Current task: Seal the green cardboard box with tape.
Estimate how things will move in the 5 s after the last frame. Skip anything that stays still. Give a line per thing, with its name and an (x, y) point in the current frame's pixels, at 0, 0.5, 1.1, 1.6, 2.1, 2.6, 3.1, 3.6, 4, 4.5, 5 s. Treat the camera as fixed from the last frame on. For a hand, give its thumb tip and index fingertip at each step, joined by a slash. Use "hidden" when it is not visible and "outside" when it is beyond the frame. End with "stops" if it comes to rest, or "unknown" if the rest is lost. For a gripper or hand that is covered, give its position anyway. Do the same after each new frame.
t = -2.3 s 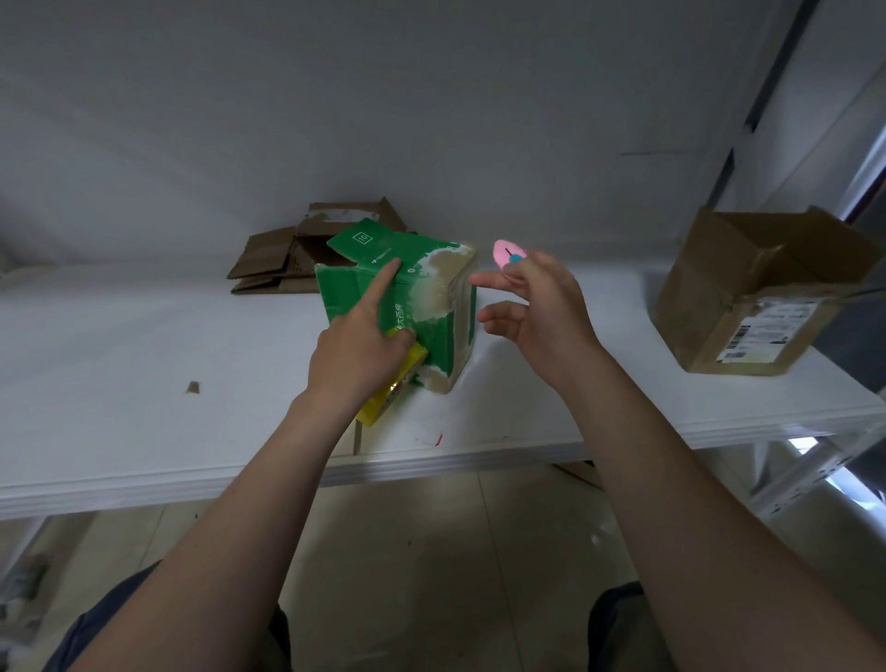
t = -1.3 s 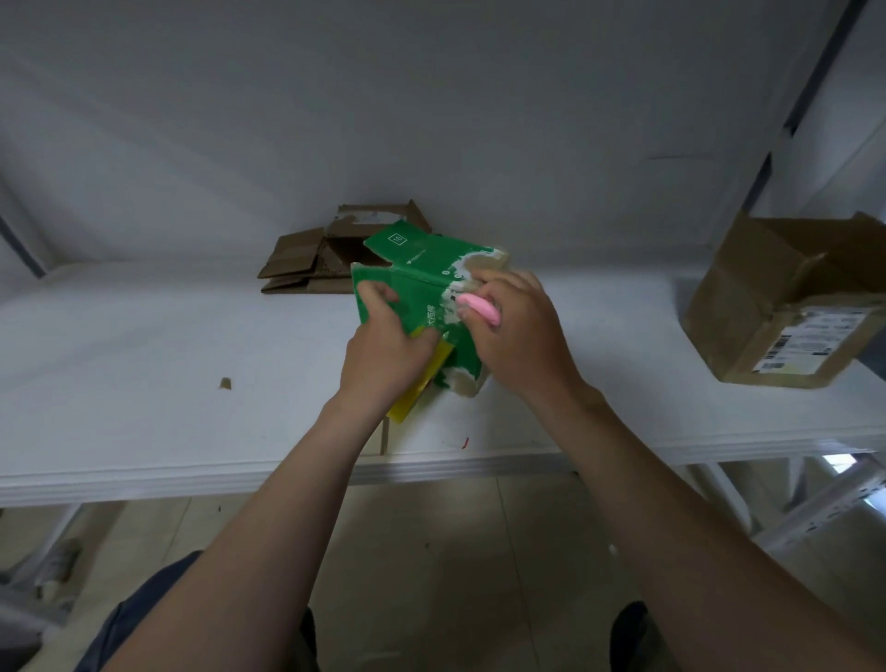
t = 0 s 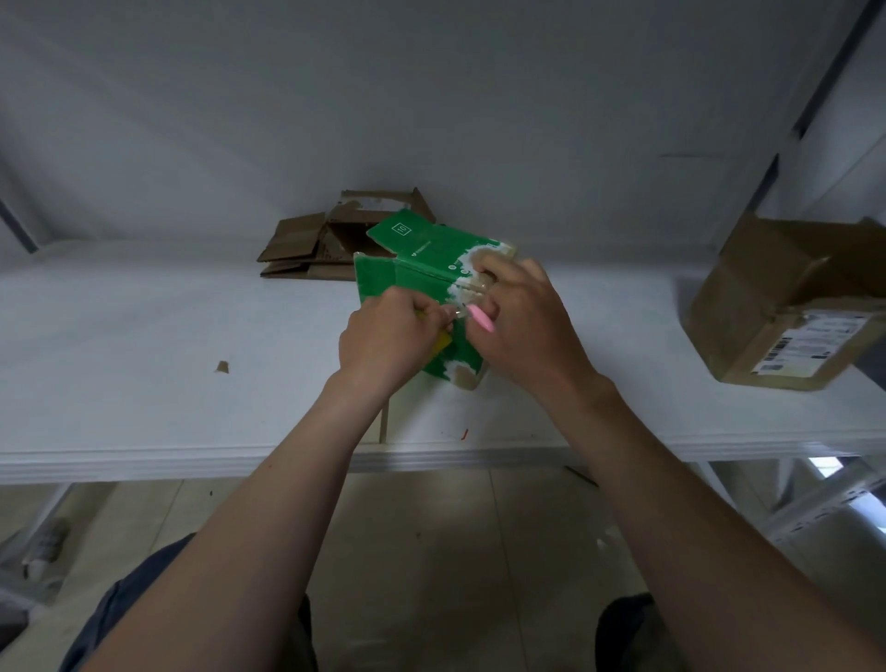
yellow tape roll: (436, 346) (399, 375) (405, 378) (409, 381) (421, 378) (428, 347) (420, 372) (433, 363) (436, 356) (351, 342) (279, 361)
pink mini cutter: (480, 317) (533, 271) (523, 383) stops
left hand: (448, 297)/(444, 322) (429, 303)/(425, 327) (429, 312)/(430, 329) (435, 309)/(444, 331) (435, 329)/(452, 320) (434, 330)/(411, 275) (417, 309)/(415, 315) (428, 320)/(413, 323) (451, 325)/(436, 310) (351, 346)/(357, 323) (363, 339)/(365, 335)
right hand: (479, 314)/(479, 298) (522, 270)/(538, 304) (522, 264)/(525, 238) (456, 308)/(481, 234) (453, 306)/(453, 306) (453, 299)/(453, 299) (427, 317)/(427, 313) (439, 314)/(441, 312) (451, 319)/(452, 321) (504, 295)/(495, 309) (505, 257)/(516, 238)

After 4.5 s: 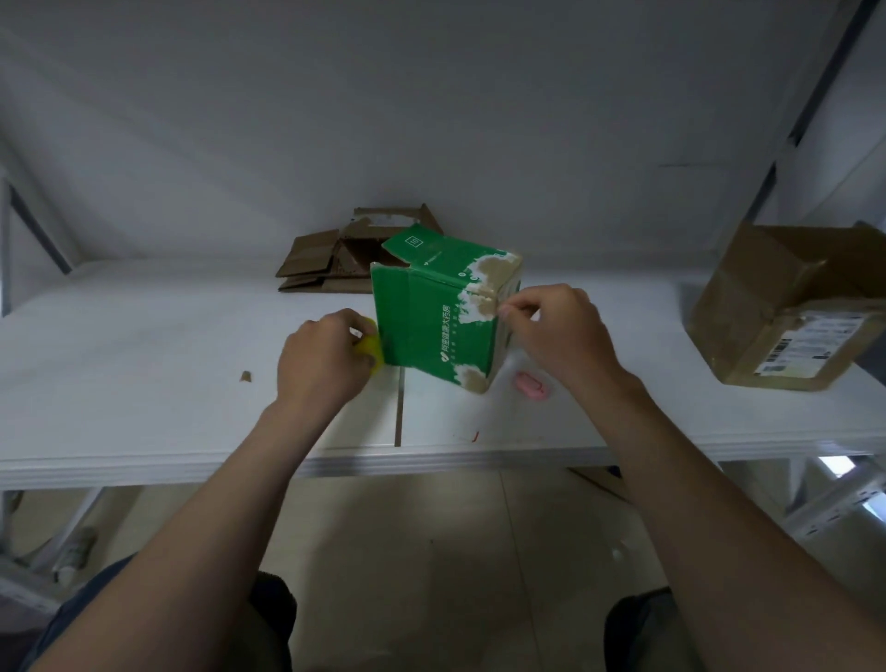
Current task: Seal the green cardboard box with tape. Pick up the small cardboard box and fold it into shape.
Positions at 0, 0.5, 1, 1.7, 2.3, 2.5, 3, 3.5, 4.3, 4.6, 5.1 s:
green cardboard box: (447, 308) (447, 305) (429, 252) (453, 329) (612, 276) (680, 304) (689, 308) stops
yellow tape roll: (367, 351) (301, 369) (329, 367) stops
small brown cardboard box: (388, 233) (388, 233) (388, 233) (388, 233) (388, 233) (388, 233) (388, 233) (388, 233) (384, 205) (395, 195) (456, 204)
left hand: (366, 354)/(372, 333) (377, 348)/(379, 344) (414, 285)/(428, 306) (420, 297)/(414, 322) (603, 264)/(586, 267) (659, 292)/(642, 302) (653, 299)/(644, 305) (465, 268)/(471, 266) (388, 274)/(388, 256) (392, 256)/(397, 233) (454, 253)/(465, 222)
right hand: (510, 303)/(501, 317) (510, 268)/(520, 250) (475, 274)/(487, 273) (466, 318)/(484, 325) (663, 276)/(663, 275) (736, 296)/(729, 286) (757, 296)/(754, 286) (587, 240)/(566, 238) (458, 278)/(447, 269) (456, 281)/(443, 267) (481, 289)/(479, 270)

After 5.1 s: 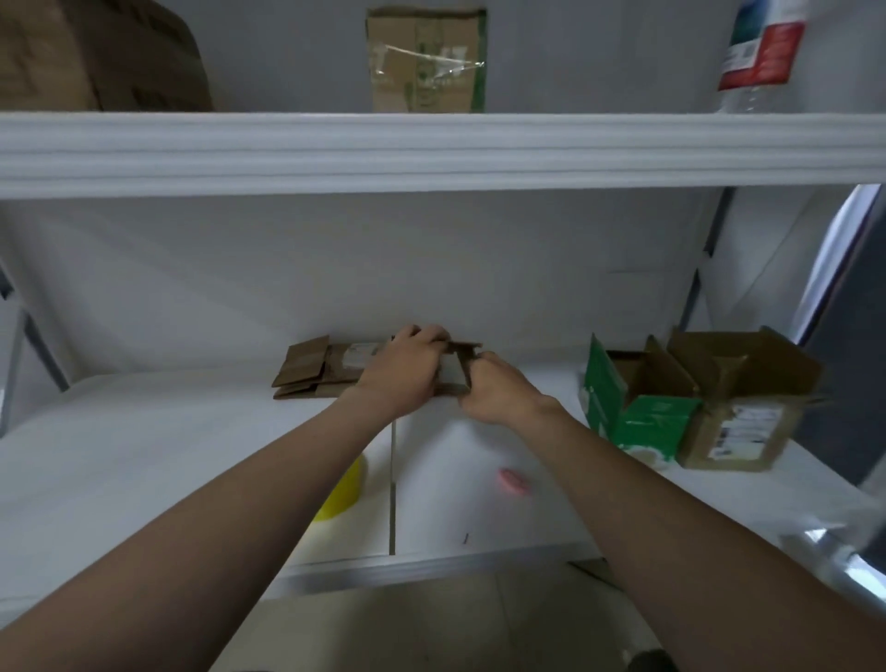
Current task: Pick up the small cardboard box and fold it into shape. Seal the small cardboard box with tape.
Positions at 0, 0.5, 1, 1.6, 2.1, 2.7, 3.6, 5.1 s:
yellow tape roll: (341, 489) (341, 489) (341, 489) (341, 489) (341, 489) (341, 489) (341, 489) (430, 418)
small brown cardboard box: (440, 369) (453, 430) (436, 450) (443, 442) (443, 465) (446, 476) stops
left hand: (437, 370)/(445, 343) (408, 385)/(405, 378) (376, 407)/(406, 401) (398, 399)/(413, 377) (422, 439)/(441, 421) (415, 438)/(429, 428) (430, 451)/(425, 435) (404, 397)/(398, 390)
right hand: (462, 401)/(459, 381) (501, 387)/(482, 393) (481, 419)/(465, 395) (474, 421)/(459, 391) (480, 435)/(451, 402) (465, 440)/(469, 434) (470, 451)/(467, 442) (445, 454)/(469, 415)

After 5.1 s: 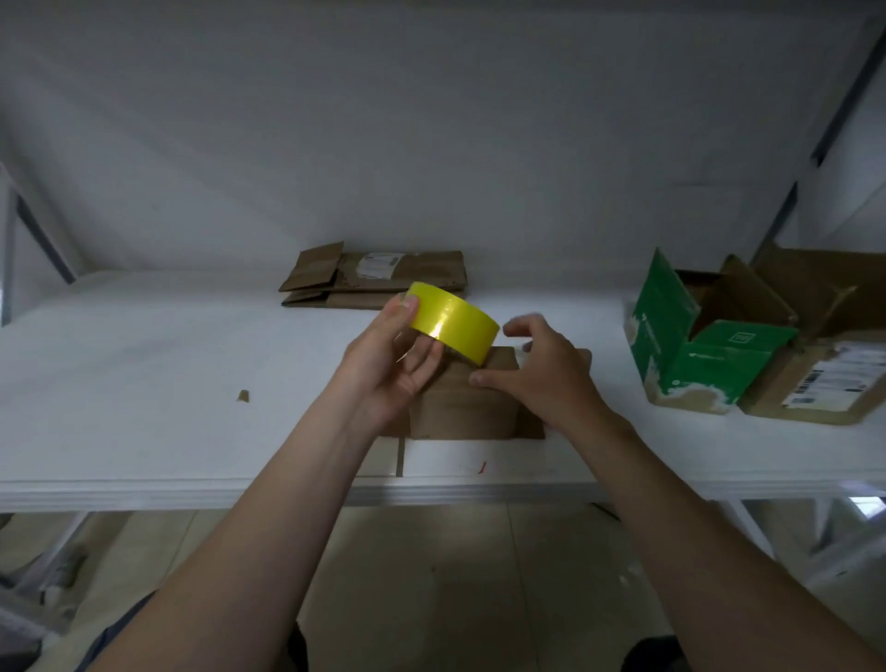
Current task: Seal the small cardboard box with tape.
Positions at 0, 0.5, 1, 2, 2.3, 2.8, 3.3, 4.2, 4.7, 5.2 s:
yellow tape roll: (451, 323) (465, 309) (495, 329) (486, 331) (483, 328) (479, 327) (482, 332) (482, 331) (486, 332) (456, 334)
small brown cardboard box: (465, 395) (469, 398) (469, 398) (469, 398) (469, 398) (469, 398) (469, 398) (468, 399) (472, 399) (443, 401)
left hand: (420, 298)/(415, 294) (411, 316)/(422, 344) (434, 338)/(447, 349) (416, 316)/(423, 335) (393, 314)/(399, 317) (388, 332)/(381, 336) (390, 360)/(382, 362) (413, 371)/(399, 389) (408, 393)/(427, 394) (447, 384)/(422, 332)
right hand: (466, 371)/(497, 330) (482, 322)/(503, 287) (513, 340)/(528, 315) (515, 330)/(526, 305) (516, 327)/(522, 304) (506, 331)/(518, 315) (521, 321)/(518, 296) (516, 331)/(524, 308) (513, 333)/(523, 303) (482, 327)/(489, 301)

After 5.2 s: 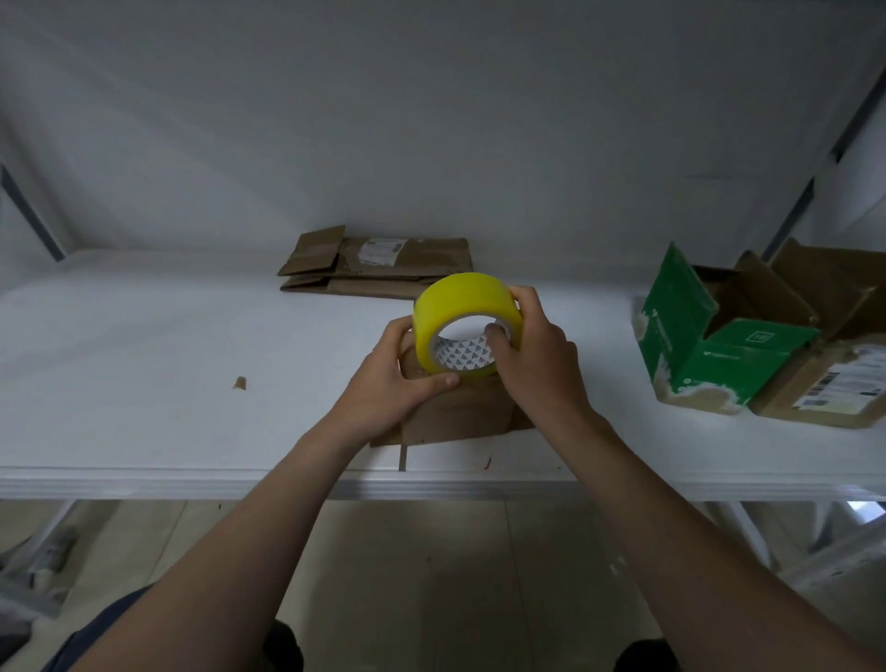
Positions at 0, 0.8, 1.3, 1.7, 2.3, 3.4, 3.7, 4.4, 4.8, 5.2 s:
yellow tape roll: (468, 326) (525, 324) (564, 329) (558, 348) (547, 363) (490, 450) (476, 486) (472, 490) (473, 484) (450, 519)
small brown cardboard box: (454, 396) (469, 396) (467, 394) (469, 395) (472, 393) (475, 383) (482, 387) (477, 391) (477, 387) (475, 406)
left hand: (455, 378)/(429, 322) (467, 384)/(438, 324) (462, 383)/(436, 328) (461, 384)/(438, 331) (487, 392)/(439, 359) (449, 402)/(486, 374) (450, 401)/(495, 380) (457, 391)/(453, 348) (508, 415)/(477, 431) (495, 456)/(489, 453)
right hand: (493, 319)/(501, 292) (527, 331)/(534, 325) (599, 317)/(590, 305) (584, 339)/(581, 331) (571, 370)/(574, 352) (489, 408)/(506, 439) (474, 426)/(485, 460) (453, 415)/(453, 362) (459, 403)/(454, 356) (455, 424)/(449, 372)

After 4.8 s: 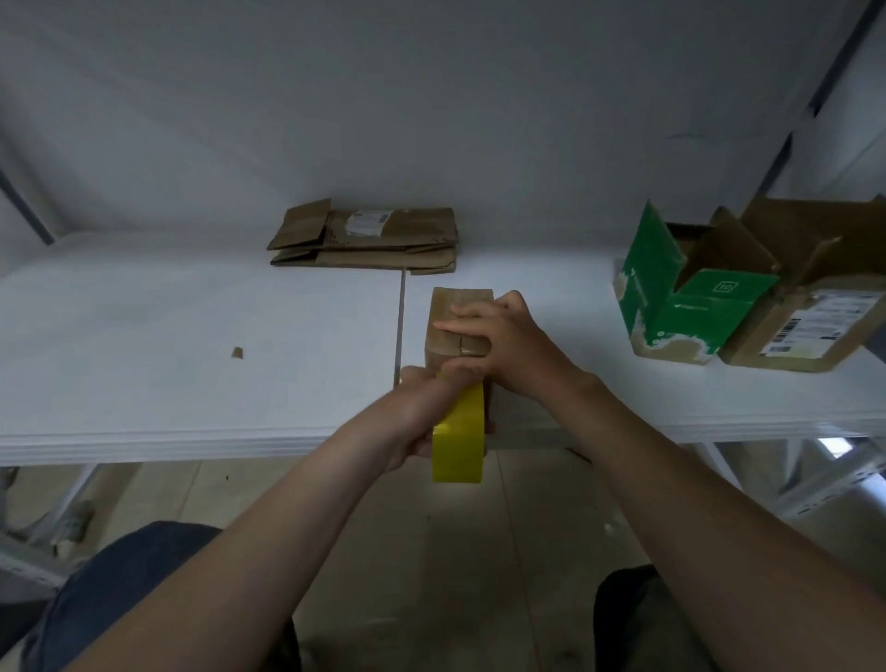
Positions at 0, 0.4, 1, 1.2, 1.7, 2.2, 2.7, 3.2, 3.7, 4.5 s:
yellow tape roll: (458, 432) (436, 461) (445, 511) (454, 505) (461, 500) (468, 497) (473, 500) (470, 499) (471, 498) (456, 505)
pink mini cutter: (554, 368) (554, 368) (554, 368) (554, 368) (552, 363) (549, 358) (546, 336) (533, 337) (527, 344) (457, 411)
small brown cardboard box: (460, 344) (456, 359) (453, 385) (454, 382) stops
left hand: (486, 364)/(461, 384) (473, 400)/(469, 400) (467, 449)/(470, 472) (468, 438)/(476, 454) (461, 437)/(478, 452) (472, 438)/(490, 450) (473, 444)/(492, 453) (473, 443)/(489, 453) (479, 442)/(494, 454) (470, 449)/(480, 458)
right hand: (443, 360)/(438, 317) (438, 377)/(432, 331) (436, 412)/(433, 354) (449, 416)/(436, 350) (549, 381)/(546, 391) (533, 366)/(542, 364) (547, 342)/(546, 327) (540, 342)/(526, 350) (534, 352)/(510, 331) (449, 409)/(453, 402)

